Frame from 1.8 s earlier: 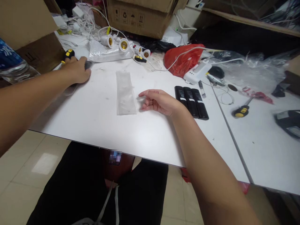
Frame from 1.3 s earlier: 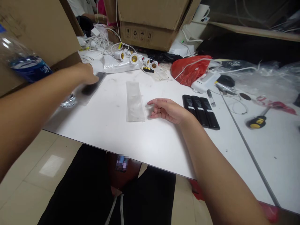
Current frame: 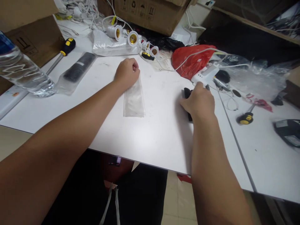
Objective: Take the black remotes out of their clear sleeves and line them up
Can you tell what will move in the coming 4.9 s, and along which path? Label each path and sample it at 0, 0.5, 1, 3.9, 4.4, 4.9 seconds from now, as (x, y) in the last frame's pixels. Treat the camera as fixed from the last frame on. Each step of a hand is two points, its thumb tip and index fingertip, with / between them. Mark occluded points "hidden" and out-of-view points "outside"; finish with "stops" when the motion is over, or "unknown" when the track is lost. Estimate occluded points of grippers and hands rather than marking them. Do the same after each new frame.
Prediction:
black remote with white buttons: (188, 100) (174, 100) (173, 98) (151, 74) (152, 76) (153, 76)
left hand: (137, 71)/(138, 71) (137, 69)/(140, 71) (139, 70)/(140, 71) (152, 56)/(144, 67) stops
right hand: (183, 101)/(193, 89) (177, 94)/(180, 91) (166, 99)/(171, 97) unknown

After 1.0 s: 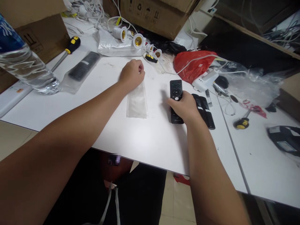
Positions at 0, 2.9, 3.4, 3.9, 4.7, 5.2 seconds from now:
black remote with white buttons: (176, 101) (157, 77) (158, 79) (158, 79) (157, 75) (170, 78)
left hand: (142, 72)/(144, 72) (157, 59)/(148, 69) (157, 59)/(149, 69) (157, 59)/(149, 69) (156, 57)/(147, 68) (162, 68)/(153, 77)

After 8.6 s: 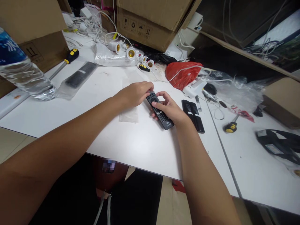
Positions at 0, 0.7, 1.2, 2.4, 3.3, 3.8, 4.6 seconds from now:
black remote with white buttons: (159, 111) (159, 111) (160, 104) (157, 103) (157, 99) (156, 93) (155, 89)
clear plastic sleeve: (137, 81) (138, 80) (145, 76) (142, 78) (143, 80) (143, 77) (145, 78)
left hand: (147, 93)/(152, 94) (145, 93)/(151, 90) (148, 74)/(142, 82) (151, 85)/(148, 78) (150, 82)/(146, 80) (148, 74)/(145, 77) (147, 74)/(145, 76)
right hand: (152, 103)/(157, 98) (151, 105)/(156, 99) (156, 97)/(163, 95) (156, 100)/(157, 96) (160, 96)/(158, 95) (163, 98)/(162, 94) (164, 94)/(163, 92)

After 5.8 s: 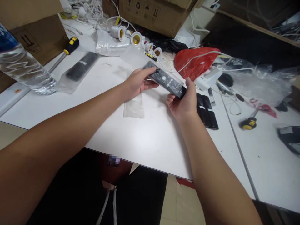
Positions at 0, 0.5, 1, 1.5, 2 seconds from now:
right hand: (187, 77)/(179, 84) (191, 81)/(185, 87) (189, 78)/(183, 87) (186, 83)/(184, 88) (183, 80)/(185, 88)

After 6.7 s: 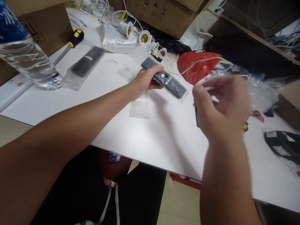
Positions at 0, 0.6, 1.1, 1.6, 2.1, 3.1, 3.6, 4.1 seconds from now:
black remote with white buttons: (164, 78) (170, 82) (170, 82) (165, 79) (162, 78) (160, 79) (150, 73) (151, 69)
clear plastic sleeve: (159, 74) (164, 77) (165, 78) (162, 77) (159, 76) (163, 82) (156, 80) (155, 78)
left hand: (165, 66)/(162, 73) (171, 72)/(168, 75) (175, 72)/(173, 78) (166, 68)/(165, 74) (164, 67)/(162, 73) (149, 58)/(152, 60) (147, 59)/(154, 59) (149, 56)/(159, 58)

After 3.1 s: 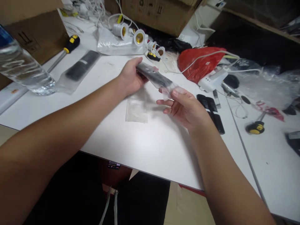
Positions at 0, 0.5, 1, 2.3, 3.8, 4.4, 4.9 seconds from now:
black remote with white buttons: (155, 77) (145, 72) (146, 67) (103, 66) (94, 71) stops
clear plastic sleeve: (158, 79) (150, 78) (149, 75) (101, 70) (91, 76) stops
left hand: (143, 55)/(147, 58) (141, 57)/(149, 57) (144, 54)/(154, 55) (118, 72)/(108, 63) (122, 149)/(122, 147) (118, 151)/(117, 149) (113, 165)/(118, 153)
right hand: (166, 89)/(172, 93) (166, 93)/(165, 98) (157, 102)/(156, 108) (159, 103)/(152, 105) (163, 100)/(156, 102) (169, 99)/(168, 100) (182, 94)/(179, 97)

